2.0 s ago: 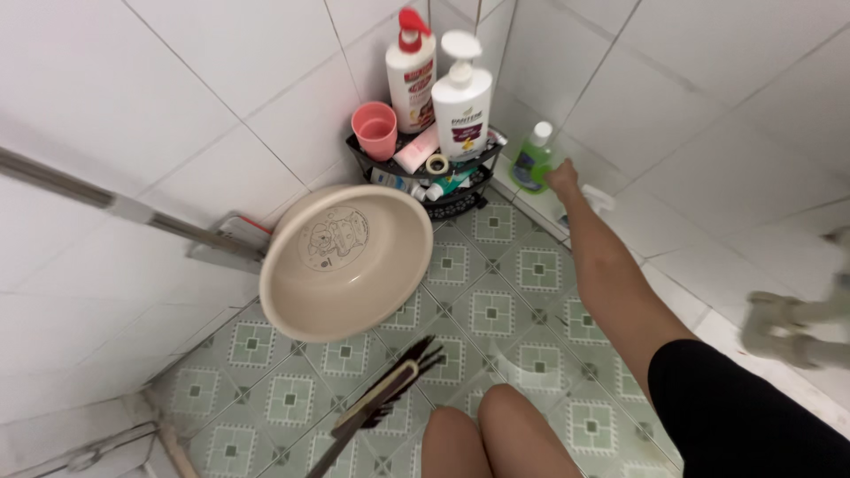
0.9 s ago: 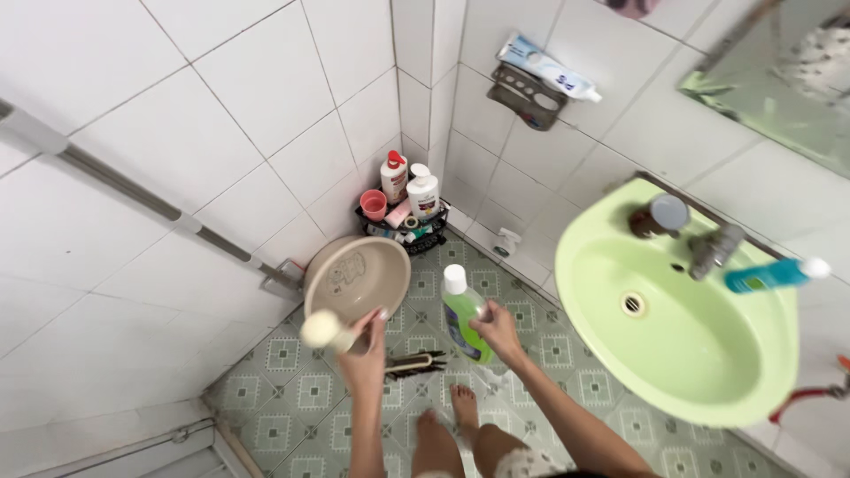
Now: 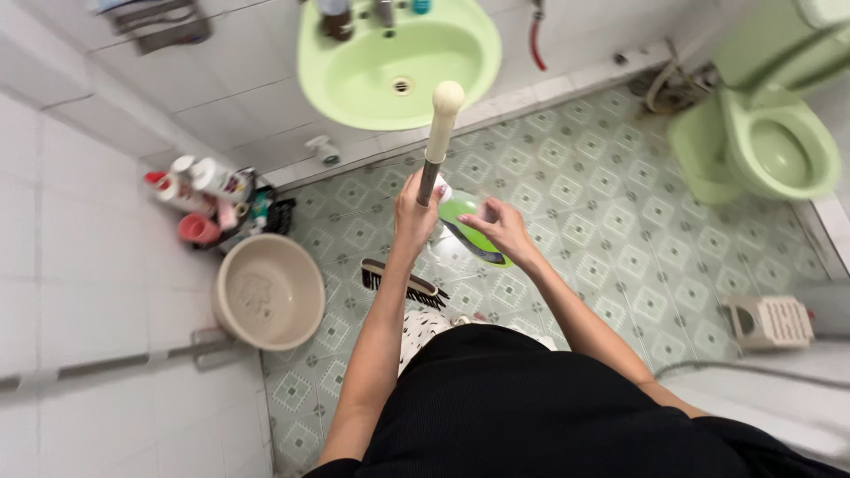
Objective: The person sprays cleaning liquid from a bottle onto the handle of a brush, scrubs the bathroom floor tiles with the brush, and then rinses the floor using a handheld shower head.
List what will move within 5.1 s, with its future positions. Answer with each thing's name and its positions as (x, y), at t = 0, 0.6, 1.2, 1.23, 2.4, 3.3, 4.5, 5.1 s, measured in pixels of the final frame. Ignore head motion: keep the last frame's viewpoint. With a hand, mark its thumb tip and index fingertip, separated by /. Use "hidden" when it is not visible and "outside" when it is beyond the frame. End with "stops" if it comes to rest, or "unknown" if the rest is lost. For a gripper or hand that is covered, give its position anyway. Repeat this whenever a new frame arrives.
green cleaning liquid bottle: (470, 228) (599, 221) (645, 225) (646, 227) (653, 243) (645, 244) (672, 231) (678, 225)
white bottle cap: (442, 190) (538, 191) (635, 192) (638, 193) (640, 205) (640, 210) (680, 187) (681, 185)
long-handled floor brush: (424, 206) (573, 195) (616, 199) (619, 200) (610, 214) (614, 210) (653, 189) (661, 181)
left hand: (440, 187)/(434, 168) (600, 180)/(576, 172) (653, 194)/(621, 180) (654, 196)/(624, 179) (650, 213)/(642, 190) (648, 217)/(627, 201) (686, 199)/(677, 166) (699, 190)/(664, 180)
right hand: (463, 219)/(481, 222) (593, 232)/(609, 244) (636, 239)/(647, 253) (638, 240)/(649, 253) (645, 253)/(657, 262) (640, 255)/(652, 265) (668, 235)/(680, 247) (673, 233)/(682, 243)

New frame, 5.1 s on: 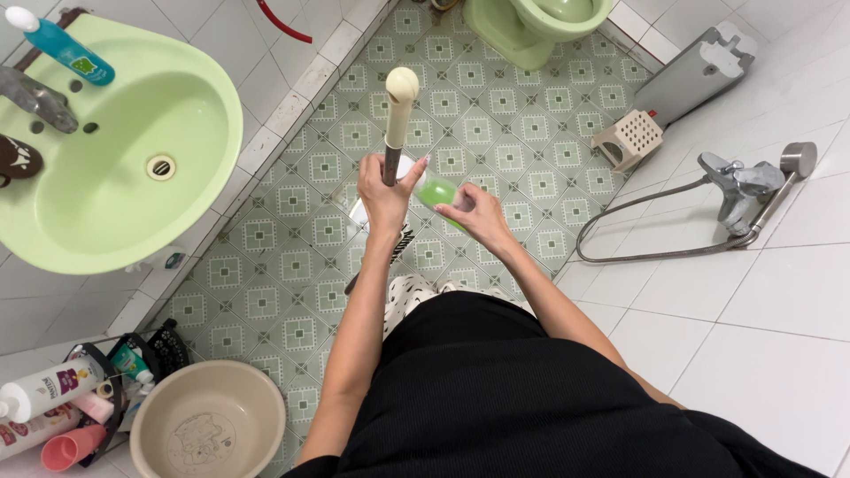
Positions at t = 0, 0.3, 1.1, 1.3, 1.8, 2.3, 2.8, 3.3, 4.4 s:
green cleaning liquid bottle: (440, 197) (444, 195) (464, 195) (484, 185) (501, 155) (494, 138) (487, 130) (486, 129) (490, 139)
white bottle cap: (409, 169) (409, 168) (371, 154) (362, 161) (335, 163) (321, 162) (312, 160) (311, 160) (354, 141)
long-handled floor brush: (390, 177) (386, 185) (352, 172) (343, 179) (318, 187) (306, 185) (299, 183) (299, 185) (334, 170)
left hand: (426, 164)/(393, 173) (418, 180)/(397, 138) (381, 144)/(355, 159) (369, 151)/(344, 155) (342, 155)/(323, 156) (329, 155)/(310, 156) (320, 151)/(298, 151) (319, 152)/(298, 152) (360, 148)/(338, 129)
right hand: (438, 210)/(456, 207) (440, 207)/(459, 205) (462, 200)/(479, 201) (476, 183)/(496, 186) (486, 153)/(507, 151) (481, 141)/(503, 134) (476, 135)/(497, 126) (475, 133)/(495, 122) (490, 131)/(505, 135)

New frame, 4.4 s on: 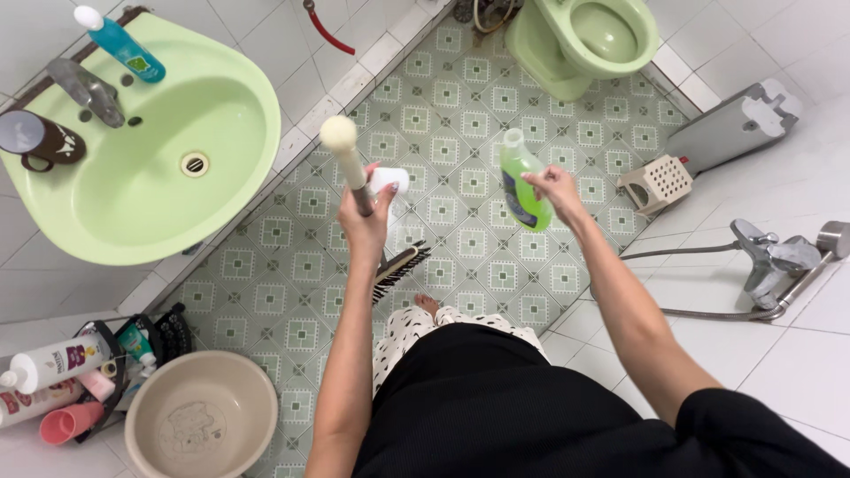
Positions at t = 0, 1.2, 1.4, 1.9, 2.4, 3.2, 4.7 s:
green cleaning liquid bottle: (523, 185) (466, 238) (463, 244) (444, 251) (433, 250) (421, 253) (220, 410)
white bottle cap: (389, 181) (433, 210) (428, 222) (402, 227) (392, 226) (378, 237) (144, 425)
long-handled floor brush: (365, 207) (407, 204) (398, 220) (375, 228) (372, 223) (362, 225) (193, 396)
left hand: (394, 189)/(375, 167) (446, 204)/(434, 171) (431, 209)/(412, 163) (411, 214)/(387, 185) (406, 210)/(366, 182) (403, 210)/(363, 177) (205, 362)/(184, 363)
right hand: (525, 178)/(540, 183) (464, 235)/(486, 233) (460, 238)/(481, 233) (439, 240)/(463, 237) (428, 242)/(453, 237) (425, 246)/(444, 234) (256, 360)/(272, 338)

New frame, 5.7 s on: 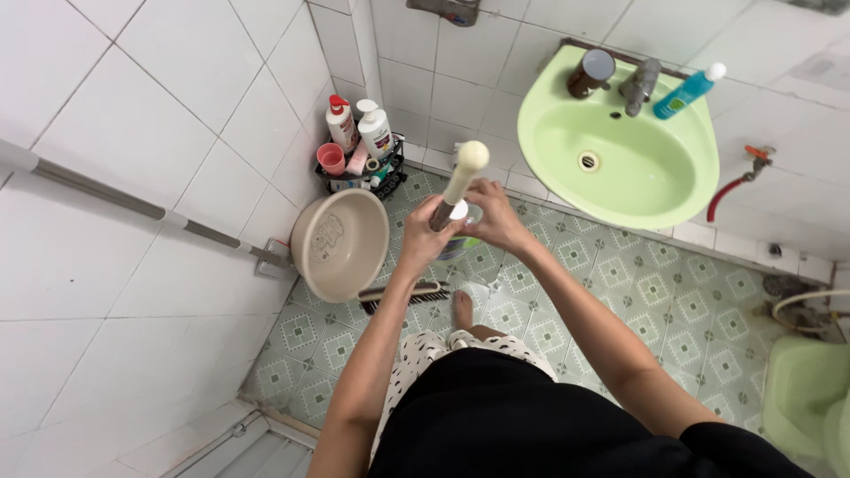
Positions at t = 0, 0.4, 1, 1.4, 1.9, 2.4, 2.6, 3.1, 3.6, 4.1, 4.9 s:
green cleaning liquid bottle: (461, 236) (444, 222) (436, 157) (429, 133) (428, 136) (435, 143) stops
white bottle cap: (458, 210) (439, 205) (444, 131) (432, 110) (423, 116) (430, 125) stops
long-handled floor brush: (438, 219) (425, 200) (345, 163) (336, 149) (333, 141) (403, 126) (451, 172) (537, 344) (506, 439) (531, 429) (560, 417)
left hand: (467, 224)/(459, 203) (452, 190)/(442, 173) (346, 140)/(355, 138) (300, 139)/(309, 138) (316, 125)/(326, 126) (410, 105)/(419, 111) (465, 162)/(472, 150) (539, 396)/(537, 390) (475, 471)/(462, 467) (485, 465)/(479, 462) (527, 431)/(521, 435)
right hand: (454, 233)/(454, 198) (445, 211)/(433, 191) (429, 116)/(435, 111) (417, 99)/(423, 93) (416, 101)/(436, 88) (456, 112)/(447, 130) (503, 135)/(465, 187) (535, 423)/(517, 399) (475, 477)/(461, 468) (487, 466)/(500, 460) (512, 456)/(517, 453)

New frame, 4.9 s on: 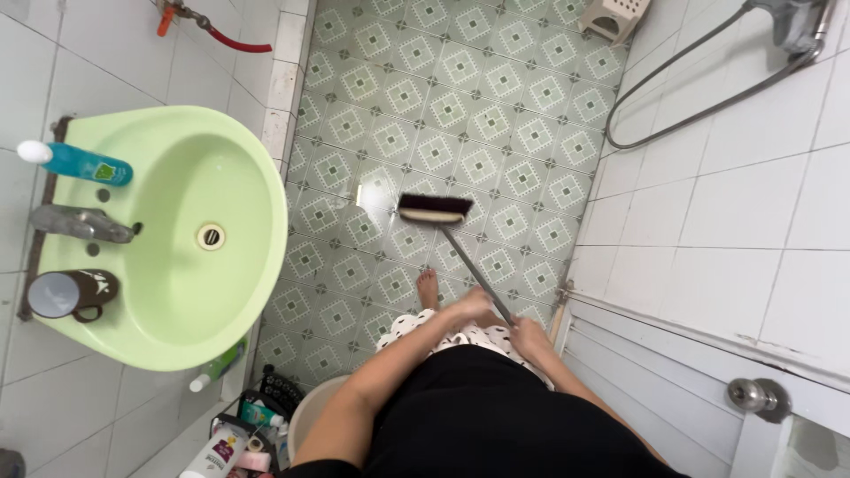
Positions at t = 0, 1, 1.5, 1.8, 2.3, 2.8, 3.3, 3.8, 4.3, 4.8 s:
long-handled floor brush: (471, 268) (478, 222) (366, 106) (375, 166) (343, 81) (421, 78) outside outside (435, 16) outside
left hand: (489, 310)/(494, 308) (457, 237)/(462, 234) (396, 214)/(399, 208) (398, 206)/(408, 200) (374, 125)/(378, 134) (453, 118)/(453, 134) (475, 13)/(462, 30) (497, 36)/(484, 49) (477, 65)/(473, 78) (519, 61)/(511, 71)
right hand: (513, 328)/(511, 315) (537, 278)/(531, 262) (404, 149)/(400, 140) (414, 224)/(415, 212) (358, 142)/(369, 129) (444, 140)/(450, 139) (453, 47)/(458, 42) (471, 50)/(475, 47) (464, 71)/(462, 68) (498, 74)/(502, 77)

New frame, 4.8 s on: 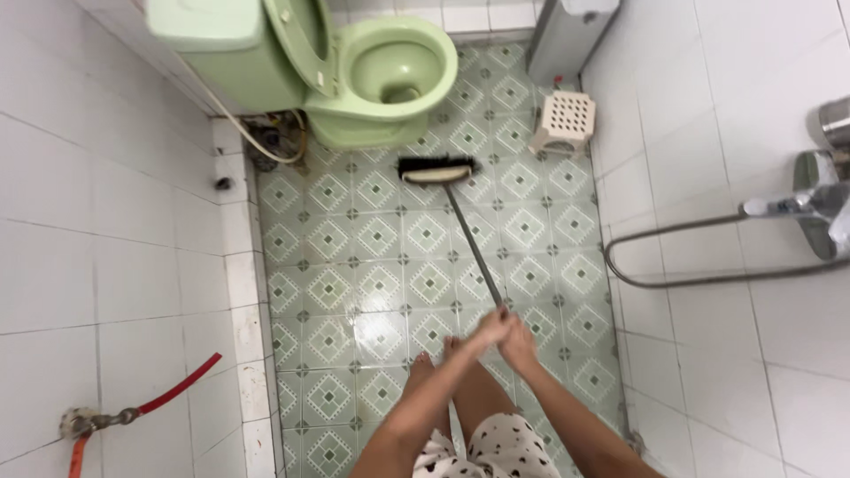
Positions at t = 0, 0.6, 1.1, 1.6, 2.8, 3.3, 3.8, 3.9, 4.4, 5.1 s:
long-handled floor brush: (474, 247) (504, 209) (505, 105) (512, 171) (523, 141) (533, 147) (587, 215) (600, 215) (589, 177) (593, 269)
left hand: (522, 319)/(515, 317) (546, 260)/(532, 258) (544, 133)/(539, 143) (566, 222)/(549, 225) (569, 190)/(556, 197) (583, 202)/(571, 207) (668, 293)/(648, 299) (673, 291)/(653, 297) (649, 240)/(632, 248) (658, 343)/(637, 348)
right hand: (502, 330)/(508, 325) (513, 272)/(519, 268) (520, 158)/(527, 154) (544, 237)/(545, 231) (548, 205)/(549, 200) (561, 215)/(559, 213) (632, 307)/(632, 302) (641, 300)/(641, 293) (629, 248)/(627, 242) (614, 345)/(614, 342)

